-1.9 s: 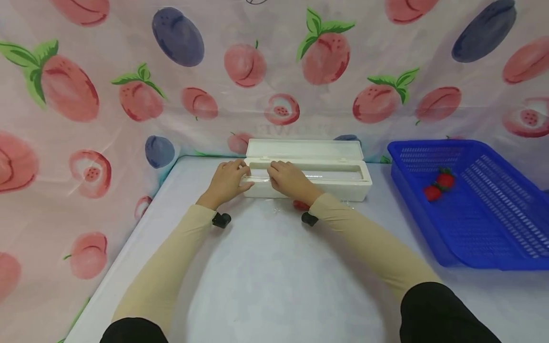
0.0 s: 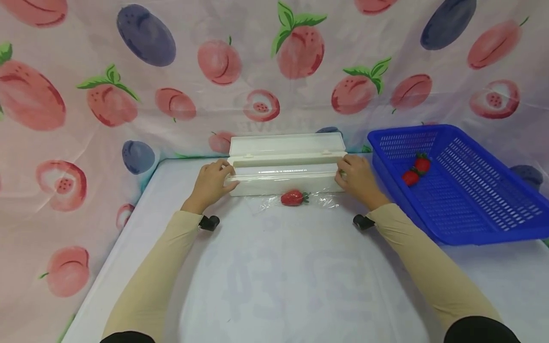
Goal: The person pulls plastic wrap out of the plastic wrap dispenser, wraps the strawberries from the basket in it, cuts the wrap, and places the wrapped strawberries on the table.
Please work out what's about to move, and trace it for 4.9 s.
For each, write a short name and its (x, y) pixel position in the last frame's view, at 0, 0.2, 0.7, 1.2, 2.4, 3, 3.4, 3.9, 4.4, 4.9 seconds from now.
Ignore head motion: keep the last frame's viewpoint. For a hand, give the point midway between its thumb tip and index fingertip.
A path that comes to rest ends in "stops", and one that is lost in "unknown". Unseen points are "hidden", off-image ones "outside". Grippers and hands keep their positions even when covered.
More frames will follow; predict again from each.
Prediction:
red strawberry: (293, 198) (293, 198) (293, 198) (287, 199) (293, 225) (294, 222) stops
clear plastic wrap sheet: (290, 201) (290, 201) (290, 201) (271, 202) (289, 214) (290, 219) stops
left hand: (238, 180) (238, 180) (238, 179) (237, 173) (288, 227) (287, 226) (289, 222) stops
right hand: (342, 171) (346, 170) (327, 177) (293, 197) (301, 222) (301, 223) (301, 221) (303, 216) (302, 212) (300, 218)

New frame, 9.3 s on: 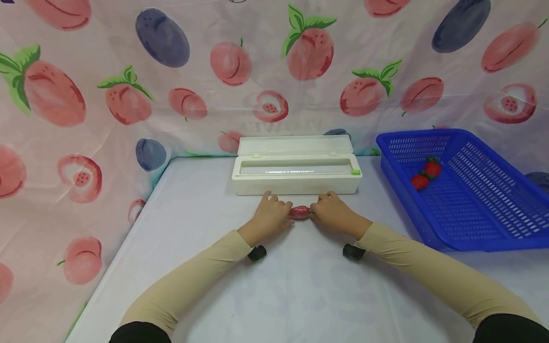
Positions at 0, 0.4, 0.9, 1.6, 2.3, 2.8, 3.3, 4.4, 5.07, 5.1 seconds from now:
right hand: (314, 214) (311, 210) (313, 218) (305, 218) (306, 219) (303, 221) (303, 221) (306, 216) (298, 214) (298, 213)

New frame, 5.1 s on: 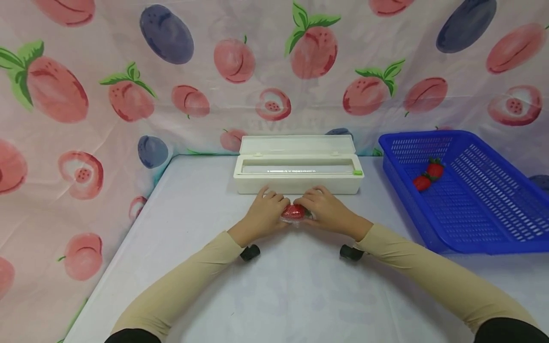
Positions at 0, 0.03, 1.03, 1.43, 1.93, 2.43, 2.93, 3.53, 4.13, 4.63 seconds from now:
red strawberry: (295, 212) (294, 212) (240, 201) (212, 203) (192, 209) (187, 210) stops
clear plastic wrap sheet: (295, 213) (294, 214) (239, 200) (211, 202) (191, 209) (186, 210) stops
left hand: (290, 214) (290, 215) (237, 204) (209, 208) (185, 215) (182, 219) (180, 219) (197, 198) (240, 181) (271, 173)
right hand: (299, 213) (299, 213) (248, 199) (227, 202) (208, 204) (199, 200) (196, 200) (208, 192) (262, 171) (303, 169)

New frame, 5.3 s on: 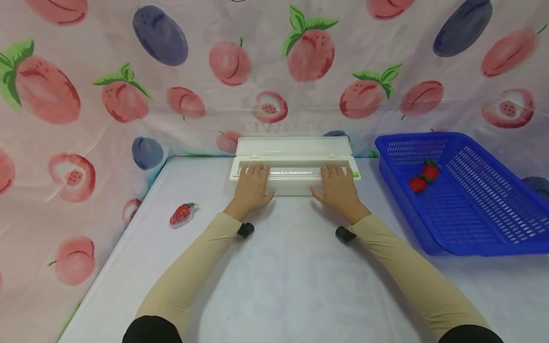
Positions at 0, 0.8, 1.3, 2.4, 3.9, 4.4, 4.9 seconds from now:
clear plastic wrap sheet: (294, 173) (294, 173) (292, 171) (291, 167) (295, 164) (294, 162) (294, 160)
left hand: (273, 179) (272, 175) (271, 169) (263, 169) (248, 162) (244, 156) (242, 153)
right hand: (318, 179) (318, 176) (317, 172) (325, 168) (343, 159) (345, 152) (348, 148)

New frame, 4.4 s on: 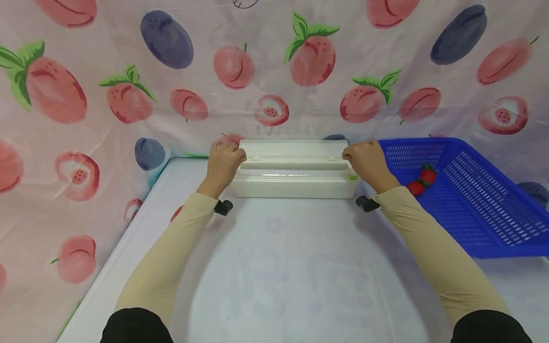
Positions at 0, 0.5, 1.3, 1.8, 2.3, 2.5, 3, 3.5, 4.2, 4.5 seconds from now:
clear plastic wrap sheet: (295, 164) (295, 162) (296, 158) (297, 158) (297, 157) (297, 157) (297, 158) (296, 192) (294, 210) (294, 210)
left hand: (246, 158) (244, 155) (241, 145) (241, 143) (238, 142) (238, 140) (234, 146) (234, 212) (242, 239) (242, 237)
right hand: (345, 155) (348, 151) (352, 141) (356, 137) (358, 135) (359, 133) (362, 138) (361, 205) (351, 238) (348, 239)

